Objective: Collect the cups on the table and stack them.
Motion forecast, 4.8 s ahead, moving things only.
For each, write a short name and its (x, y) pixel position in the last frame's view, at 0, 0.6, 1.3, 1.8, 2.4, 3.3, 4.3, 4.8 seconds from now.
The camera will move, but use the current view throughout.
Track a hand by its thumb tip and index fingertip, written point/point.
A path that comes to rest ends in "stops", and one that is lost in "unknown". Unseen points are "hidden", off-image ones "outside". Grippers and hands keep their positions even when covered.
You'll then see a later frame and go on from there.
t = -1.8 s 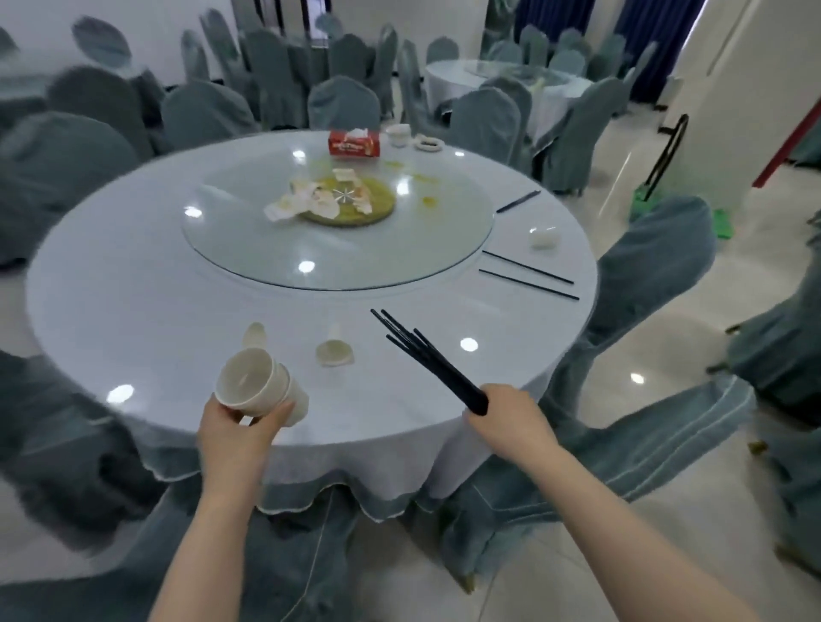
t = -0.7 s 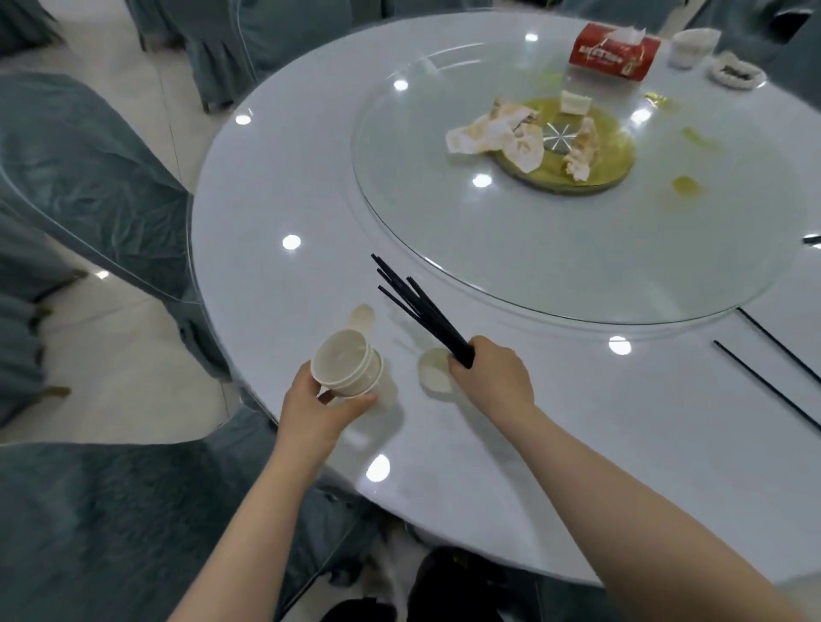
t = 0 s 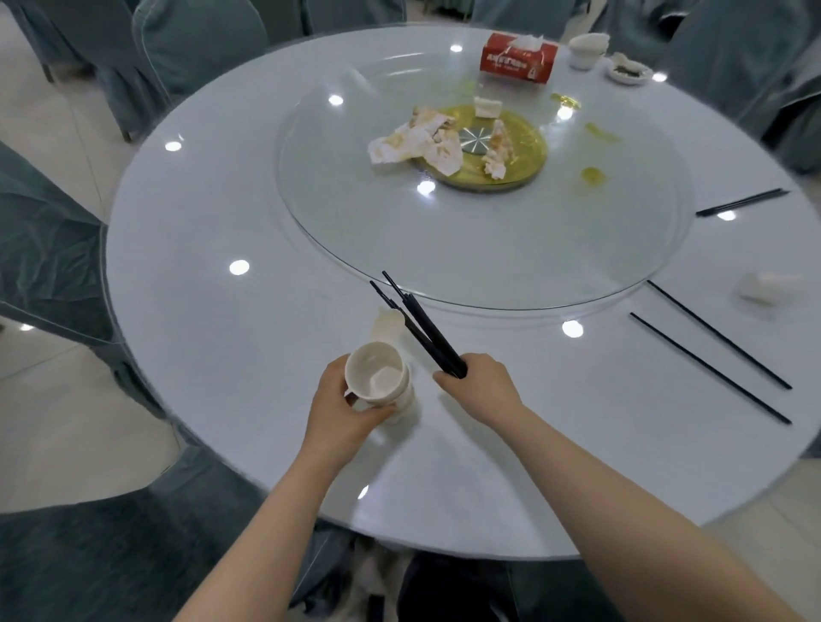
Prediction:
stack of white cups: (378, 376) (390, 391) (375, 456) outside outside outside (816, 349) (790, 294)
small white cup: (767, 289) (767, 289) (767, 289) (767, 289) (767, 289) (767, 289) (794, 291) (805, 278)
bundle of black chopsticks: (432, 340) (472, 341) (599, 508) outside outside outside (793, 277) (760, 247)
white soup spoon: (387, 327) (403, 358) (411, 412) outside outside outside (804, 310) (781, 261)
left hand: (397, 407)/(370, 359) (408, 419)/(388, 394) (409, 510)/(386, 448) outside outside outside outside/(818, 343) (810, 310)/(795, 290)
right hand: (439, 375)/(463, 386) (477, 380)/(503, 391) (622, 526)/(606, 512) outside outside outside (800, 277)/(785, 267) (773, 270)/(801, 270)

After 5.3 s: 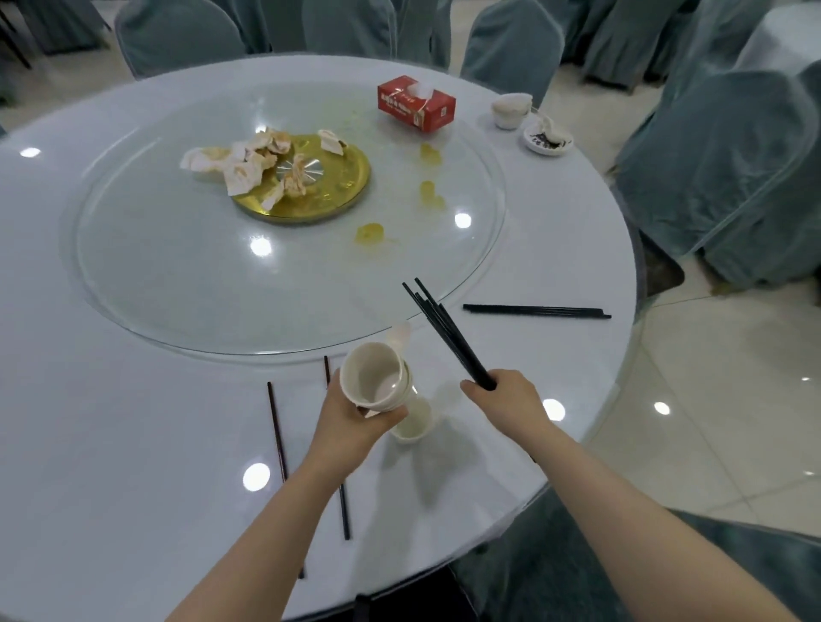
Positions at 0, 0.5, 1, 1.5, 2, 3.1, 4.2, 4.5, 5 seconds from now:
stack of white cups: (376, 377) (411, 411) (285, 387) (19, 486) outside (114, 445) (324, 292) (309, 313) (282, 394)
bundle of black chopsticks: (462, 350) (493, 357) (411, 356) (300, 413) (245, 442) (375, 439) (523, 326) (506, 367) (524, 438)
white soup spoon: (398, 336) (420, 371) (288, 391) (30, 429) outside (130, 398) (349, 262) (334, 282) (307, 360)
left hand: (404, 414)/(381, 368) (423, 446)/(407, 410) (327, 419)/(304, 387) (99, 491)/(67, 473) (1, 563)/outside (176, 461)/(144, 444) (359, 320)/(343, 298) (345, 343)/(330, 318) (326, 426)/(312, 407)
right hand: (466, 382)/(491, 399) (494, 388)/(518, 409) (430, 395)/(442, 403) (303, 440)/(330, 441) (254, 469)/(284, 456) (369, 449)/(376, 440) (530, 327)/(522, 327) (513, 369)/(508, 359) (517, 444)/(518, 432)

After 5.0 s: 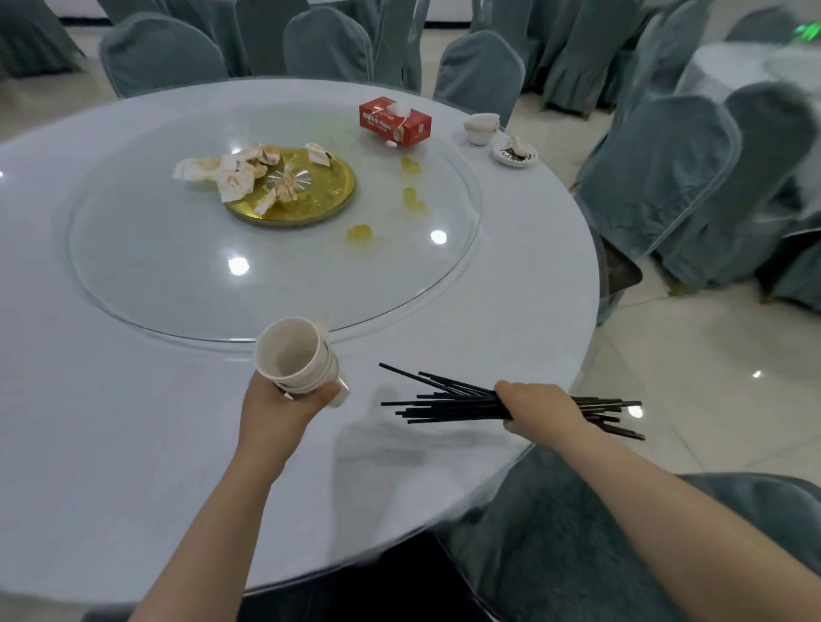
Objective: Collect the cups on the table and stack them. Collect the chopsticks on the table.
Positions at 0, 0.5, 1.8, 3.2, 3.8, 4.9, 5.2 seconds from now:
stack of white cups: (298, 358) (573, 394) (808, 261) (518, 261) (511, 271) stops
bundle of black chopsticks: (511, 405) (770, 438) outside (524, 217) (508, 219) stops
white soup spoon: (319, 327) (627, 362) outside (503, 243) (510, 293) (537, 122) (539, 110)
left hand: (337, 388)/(326, 366) (599, 439)/(594, 405) outside/(807, 272) (532, 252)/(528, 256) (546, 282)/(517, 310) (537, 154)/(526, 136) (555, 131)/(566, 104)
right hand: (504, 412)/(505, 401) (758, 439)/(766, 433) outside (525, 209)/(519, 213) (518, 222)/(492, 213) (535, 140)/(536, 148) (536, 130)/(534, 131)

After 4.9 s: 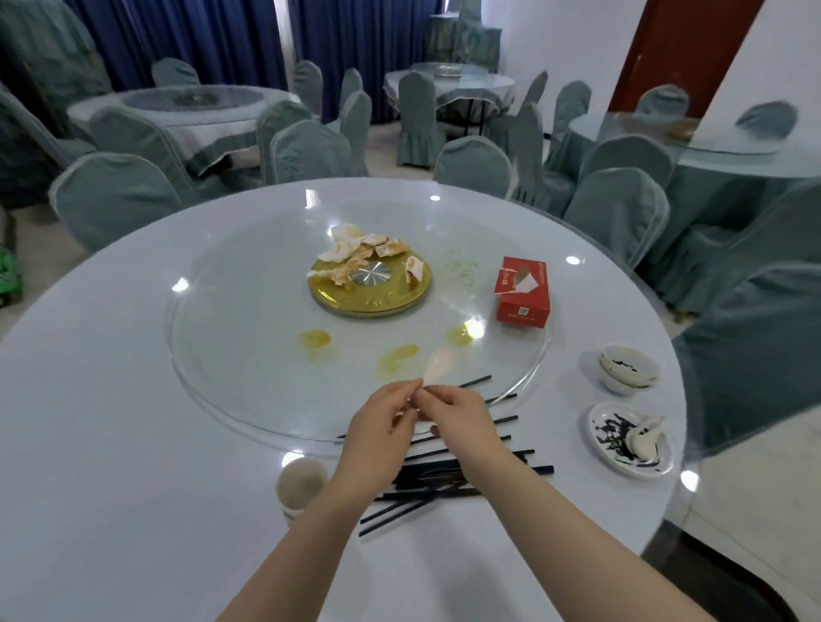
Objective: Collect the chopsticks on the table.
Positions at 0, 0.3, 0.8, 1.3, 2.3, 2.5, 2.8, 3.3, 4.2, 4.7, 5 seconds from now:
white soup spoon: (436, 371) (513, 372) (655, 436) (641, 443) (642, 437) stops
dark brown serving tray: (725, 583) (725, 583) (725, 583) (725, 583) (725, 583) (725, 583) (725, 583) (725, 583) outside outside outside
left hand: (407, 408)/(423, 376) (494, 413)/(525, 392) (618, 443)/(625, 429) (605, 451)/(615, 437) outside outside outside outside outside outside outside
right hand: (417, 390)/(402, 397) (499, 393)/(487, 390) (689, 449)/(663, 441) (668, 429)/(647, 425) outside outside outside outside outside unknown

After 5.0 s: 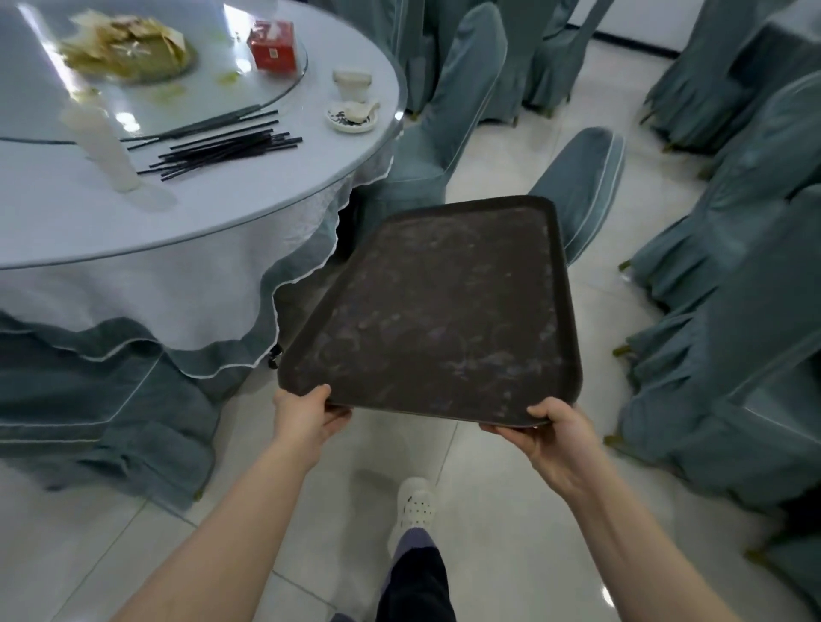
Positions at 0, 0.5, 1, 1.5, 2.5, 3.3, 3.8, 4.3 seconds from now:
dark brown serving tray: (443, 312) (421, 176) (162, 52) outside outside outside outside outside
left hand: (326, 388)/(310, 378) (245, 252)/(212, 221) outside outside outside outside outside (48, 150)/(45, 141)
right hand: (522, 411)/(517, 377) (521, 295)/(503, 266) (293, 96)/(274, 89) (5, 68)/outside outside (6, 164)/(27, 186) outside (92, 96)/(95, 108)

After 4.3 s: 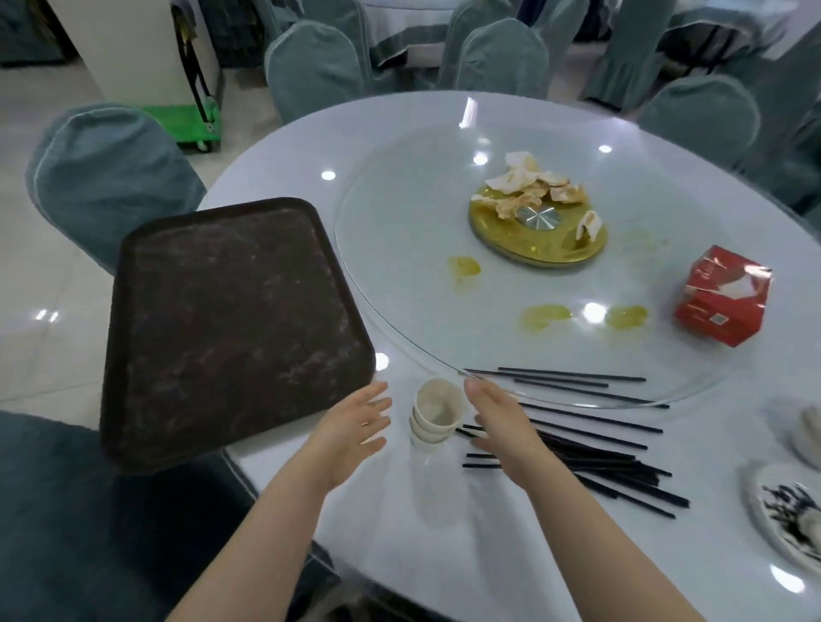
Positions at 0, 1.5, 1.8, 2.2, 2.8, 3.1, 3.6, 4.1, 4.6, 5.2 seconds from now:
bundle of black chopsticks: (584, 449) (584, 449) (584, 449) (584, 449) (572, 451) (573, 452) (568, 447) (553, 464) (546, 448) (239, 267)
left hand: (379, 415)/(386, 387) (282, 386)/(299, 375) (354, 426)/(368, 417) (497, 457)/(466, 409) (551, 471)/(506, 396) (556, 470)/(509, 392) (553, 470)/(520, 399) (524, 482)/(526, 462) (529, 452)/(527, 446) (239, 270)/(231, 274)
right hand: (465, 382)/(458, 380) (385, 342)/(380, 344) (495, 408)/(484, 399) (619, 455)/(623, 427) (619, 419)/(631, 376) (613, 420)/(616, 376) (609, 483)/(596, 416) (586, 467)/(576, 453) (582, 475)/(585, 452) (402, 261)/(396, 199)

